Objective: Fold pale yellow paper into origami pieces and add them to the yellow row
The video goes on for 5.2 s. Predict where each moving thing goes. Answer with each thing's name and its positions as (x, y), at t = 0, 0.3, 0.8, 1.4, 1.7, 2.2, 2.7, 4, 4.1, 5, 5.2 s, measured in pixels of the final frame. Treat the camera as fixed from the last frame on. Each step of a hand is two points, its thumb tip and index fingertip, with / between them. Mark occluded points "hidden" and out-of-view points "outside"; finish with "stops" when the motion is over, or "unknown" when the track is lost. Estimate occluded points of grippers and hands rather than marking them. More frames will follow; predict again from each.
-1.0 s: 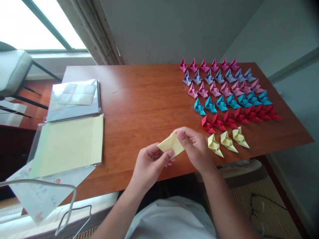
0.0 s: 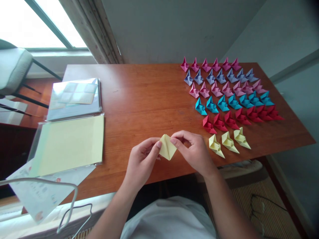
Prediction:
left hand: (164, 143)/(167, 145) (160, 143)/(162, 144) (162, 148)/(170, 144) (161, 146)/(168, 144) (165, 151)/(169, 146) (162, 148)/(163, 147) (161, 149)/(164, 147) (161, 150)/(165, 144) (162, 149)/(166, 144) (162, 142)/(166, 138) (160, 143)/(163, 137)
right hand: (171, 139)/(171, 143) (171, 138)/(170, 142) (170, 137)/(169, 138) (172, 150)/(168, 146) (172, 146)/(169, 147) (173, 145)/(170, 146) (172, 144)/(169, 145) (173, 146)/(166, 144) (173, 146)/(166, 144) (172, 140)/(168, 140) (172, 140)/(168, 141)

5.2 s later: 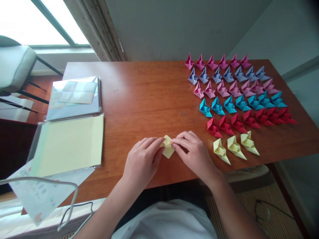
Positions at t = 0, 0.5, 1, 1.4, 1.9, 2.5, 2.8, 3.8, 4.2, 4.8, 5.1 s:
left hand: (161, 147)/(165, 140) (162, 147)/(165, 141) (160, 148)/(164, 142) (156, 145)/(157, 149) (160, 146)/(163, 143) (165, 146)/(167, 143) (163, 144)/(165, 146) (162, 142)/(165, 137) (162, 142)/(165, 137) (164, 146)/(165, 147) (163, 145)/(164, 146)
right hand: (174, 143)/(170, 144) (172, 145)/(168, 143) (166, 145)/(165, 147) (167, 146)/(165, 147) (166, 144)/(166, 147) (167, 145)/(166, 147) (174, 147)/(168, 144) (168, 139)/(170, 144) (169, 139)/(170, 144) (170, 148)/(167, 148) (168, 147)/(166, 147)

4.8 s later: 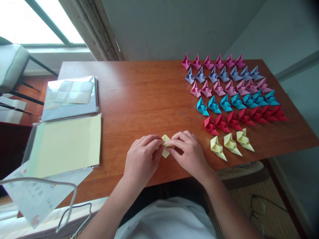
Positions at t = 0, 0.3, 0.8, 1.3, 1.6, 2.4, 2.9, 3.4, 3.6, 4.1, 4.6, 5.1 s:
left hand: (162, 145)/(164, 145) (162, 144)/(163, 145) (161, 144)/(163, 145) (162, 144)/(163, 145) (162, 144)/(163, 144) (162, 143)/(163, 144) (161, 142)/(162, 133) stops
right hand: (168, 147)/(166, 147) (166, 146)/(164, 146) (164, 146)/(166, 147) (165, 146)/(166, 148) (174, 147)/(171, 144) (172, 145)/(172, 146) (168, 139)/(167, 142) stops

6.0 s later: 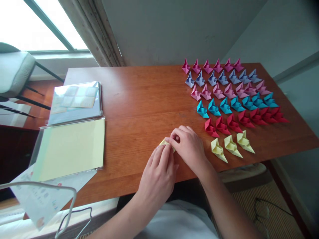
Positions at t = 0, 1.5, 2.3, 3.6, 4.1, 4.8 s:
left hand: (172, 166)/(173, 149) (174, 168)/(168, 149) (165, 165)/(165, 152) (159, 164)/(159, 148) (161, 162)/(162, 146) (167, 149)/(164, 141)
right hand: (168, 138)/(173, 142) (168, 138)/(173, 143) (179, 155)/(171, 146) (180, 149)/(177, 147) (172, 147)/(174, 150) (174, 161)/(165, 150)

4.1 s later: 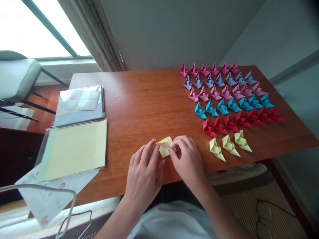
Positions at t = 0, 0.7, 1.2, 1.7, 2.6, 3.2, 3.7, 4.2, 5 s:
left hand: (160, 161)/(161, 145) (166, 148)/(163, 141) (164, 148)/(166, 147) (157, 151)/(165, 146) (159, 152)/(166, 147) (166, 156)/(164, 150) (161, 152)/(165, 150) (162, 146)/(164, 146) (161, 142)/(165, 137)
right hand: (171, 147)/(173, 150) (172, 159)/(163, 148) (172, 144)/(168, 145) (170, 140)/(168, 142) (175, 151)/(169, 146) (172, 155)/(169, 148) (171, 155)/(168, 149) (172, 143)/(168, 147) (170, 140)/(169, 142)

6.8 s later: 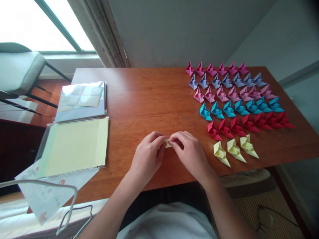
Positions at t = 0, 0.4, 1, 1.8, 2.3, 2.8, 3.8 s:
pale yellow folded paper: (168, 143) (169, 137) (173, 139) (169, 138) (169, 138) (172, 143) (173, 143)
left hand: (165, 143)/(169, 141) (164, 141)/(166, 141) (172, 143)/(172, 142) (170, 141)/(169, 144) (170, 141)/(171, 146) (173, 145)/(172, 150) (174, 144)/(172, 150)
right hand: (171, 141)/(171, 145) (174, 138)/(175, 132) (173, 142)/(170, 141) (174, 141)/(170, 143) (173, 140)/(171, 145) (173, 136)/(172, 141) (181, 133)/(174, 140)

